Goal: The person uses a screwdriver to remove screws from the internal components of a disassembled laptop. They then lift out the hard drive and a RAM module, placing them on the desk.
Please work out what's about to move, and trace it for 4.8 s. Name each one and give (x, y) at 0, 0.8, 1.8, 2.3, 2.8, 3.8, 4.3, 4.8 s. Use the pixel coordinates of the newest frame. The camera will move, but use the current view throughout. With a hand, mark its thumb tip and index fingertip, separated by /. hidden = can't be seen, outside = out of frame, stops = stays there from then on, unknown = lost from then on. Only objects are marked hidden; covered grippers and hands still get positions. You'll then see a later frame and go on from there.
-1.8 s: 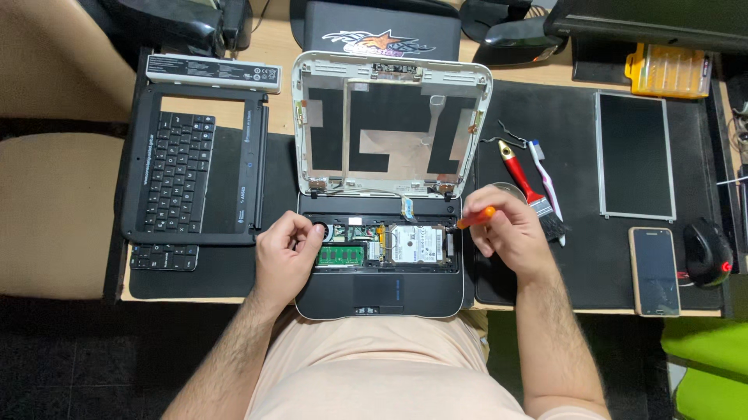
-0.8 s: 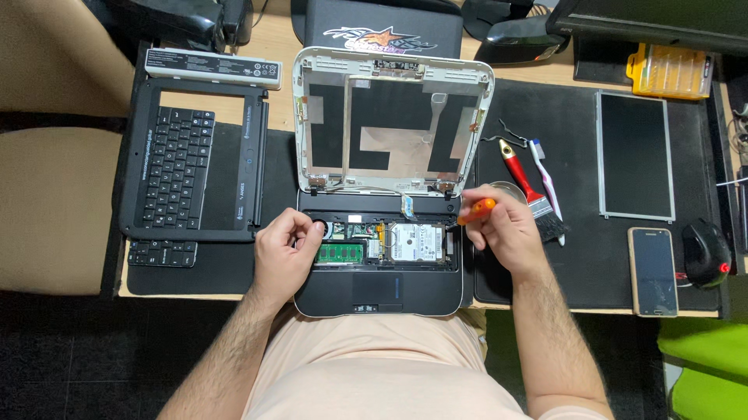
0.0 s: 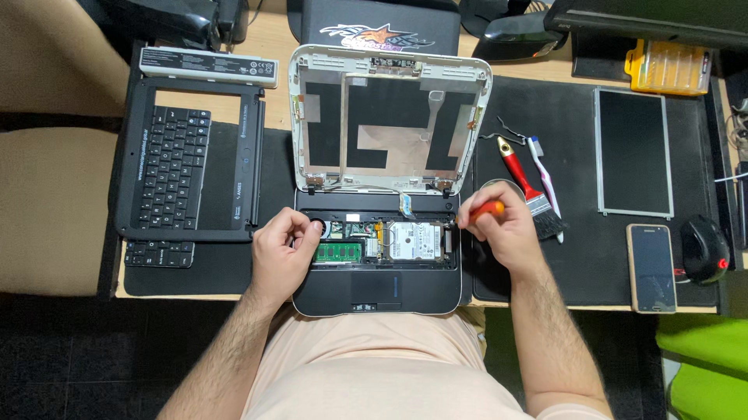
orange-handled screwdriver: (486, 211) (574, 198) (434, 200) (402, 204) stops
right hand: (479, 216)/(474, 204) (557, 194)/(579, 186) (417, 212)/(423, 184) (388, 210)/(393, 195) (386, 210)/(389, 195) (399, 201)/(392, 197) (404, 202)/(383, 192) (398, 204)/(389, 195)

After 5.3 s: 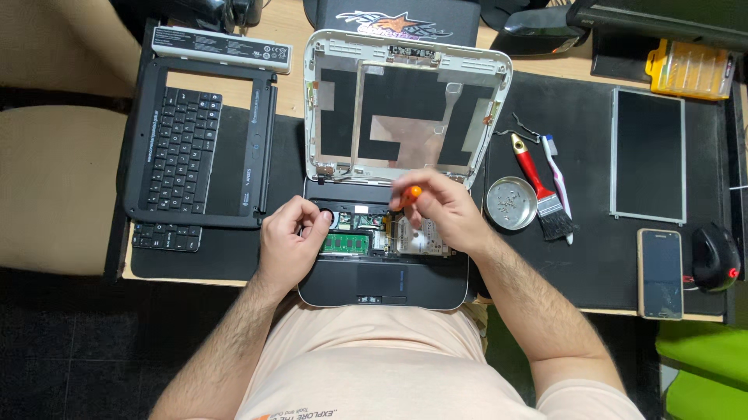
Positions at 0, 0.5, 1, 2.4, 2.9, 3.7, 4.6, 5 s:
right hand: (417, 195)/(396, 187) (398, 209)/(394, 191) (407, 198)/(395, 181) (402, 215)/(395, 184) (402, 203)/(390, 178) (403, 219)/(409, 183) (402, 204)/(395, 168) (401, 204)/(395, 170)

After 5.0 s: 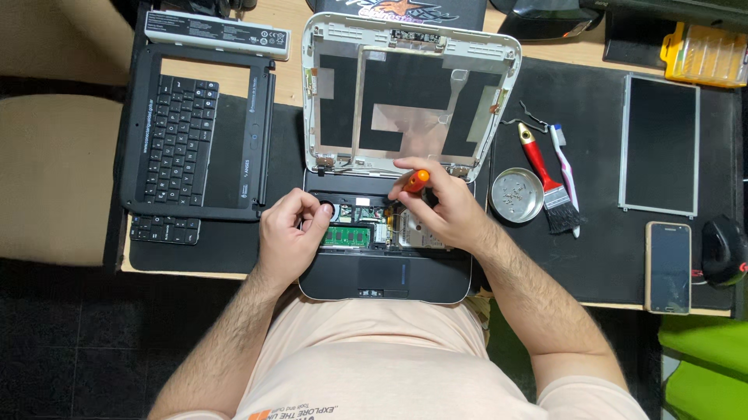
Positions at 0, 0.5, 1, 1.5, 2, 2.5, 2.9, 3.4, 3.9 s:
orange-handled screwdriver: (415, 182) (414, 182) (414, 181) (415, 182) (417, 181) (446, 179) (570, 187) (486, 202) (418, 220)
right hand: (402, 195)/(395, 160) (401, 195)/(393, 163) (402, 195)/(394, 163) (404, 195)/(395, 164) (404, 194)/(396, 162) (426, 193)/(430, 168) (532, 189)/(546, 184) (447, 204)/(451, 201) (415, 228)/(413, 224)

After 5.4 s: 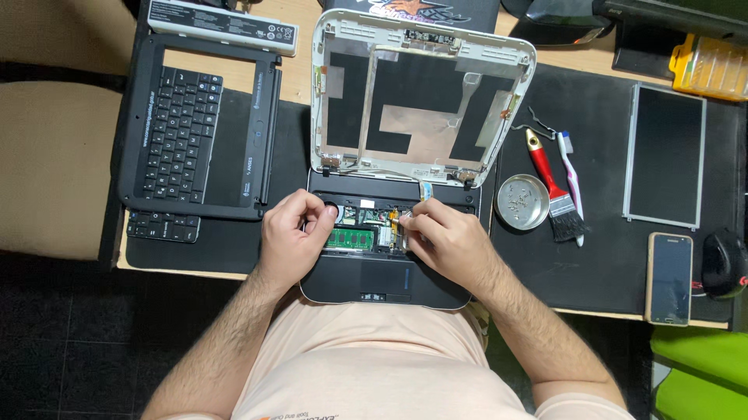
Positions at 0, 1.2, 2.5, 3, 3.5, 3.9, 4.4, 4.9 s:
right hand: (407, 230)/(411, 231) (412, 217)/(404, 215) (398, 220)/(398, 213) (400, 220)/(398, 209) (414, 241)/(410, 231) (402, 238)/(403, 228) (398, 234)/(399, 226) (414, 251)/(410, 234)

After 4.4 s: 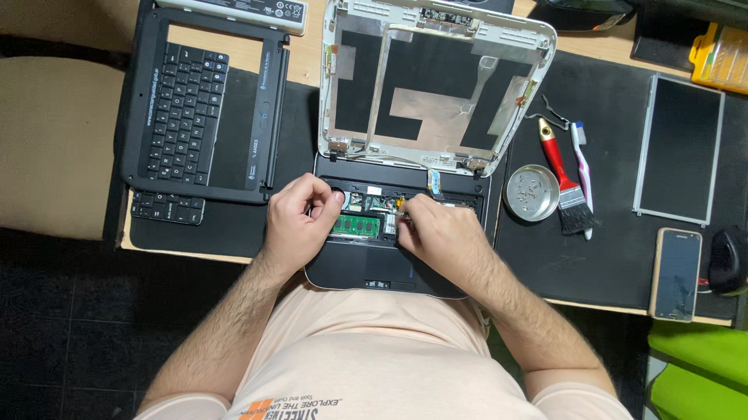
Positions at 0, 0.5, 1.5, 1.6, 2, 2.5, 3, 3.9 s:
right hand: (404, 221)/(405, 213) (420, 238)/(417, 222) (416, 226)/(429, 202) (416, 225)/(428, 202) (416, 225)/(425, 204) (411, 232)/(419, 213) (402, 235)/(415, 217) (409, 245)/(414, 227)

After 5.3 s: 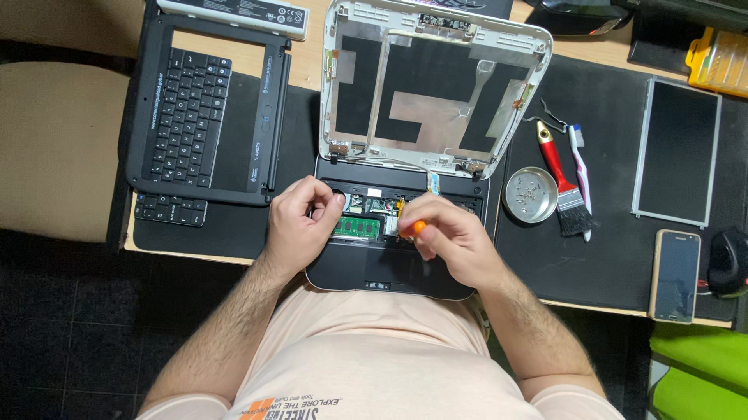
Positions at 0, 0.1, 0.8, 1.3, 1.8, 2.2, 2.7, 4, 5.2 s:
orange-handled screwdriver: (414, 229) (417, 228) (433, 218) (521, 213) (605, 210) (464, 226) (419, 234) (439, 248) (471, 241)
small silver metal module: (390, 225) (390, 225) (390, 225) (390, 225) (390, 225) (390, 225) (390, 225) (391, 233) (280, 216)
left hand: (340, 193)/(330, 208) (339, 193)/(331, 208) (340, 193)/(330, 209) (341, 194)/(330, 208) (339, 194)/(328, 209) (341, 193)/(330, 208) (340, 193)/(331, 209) (386, 243)/(386, 220) (278, 225)/(280, 204)
right hand: (421, 225)/(403, 224) (430, 222)/(401, 210) (449, 215)/(427, 209) (567, 219)/(542, 198) (581, 194)/(586, 199) (428, 234)/(451, 229) (399, 236)/(414, 228) (398, 243)/(423, 245) (426, 236)/(452, 246)

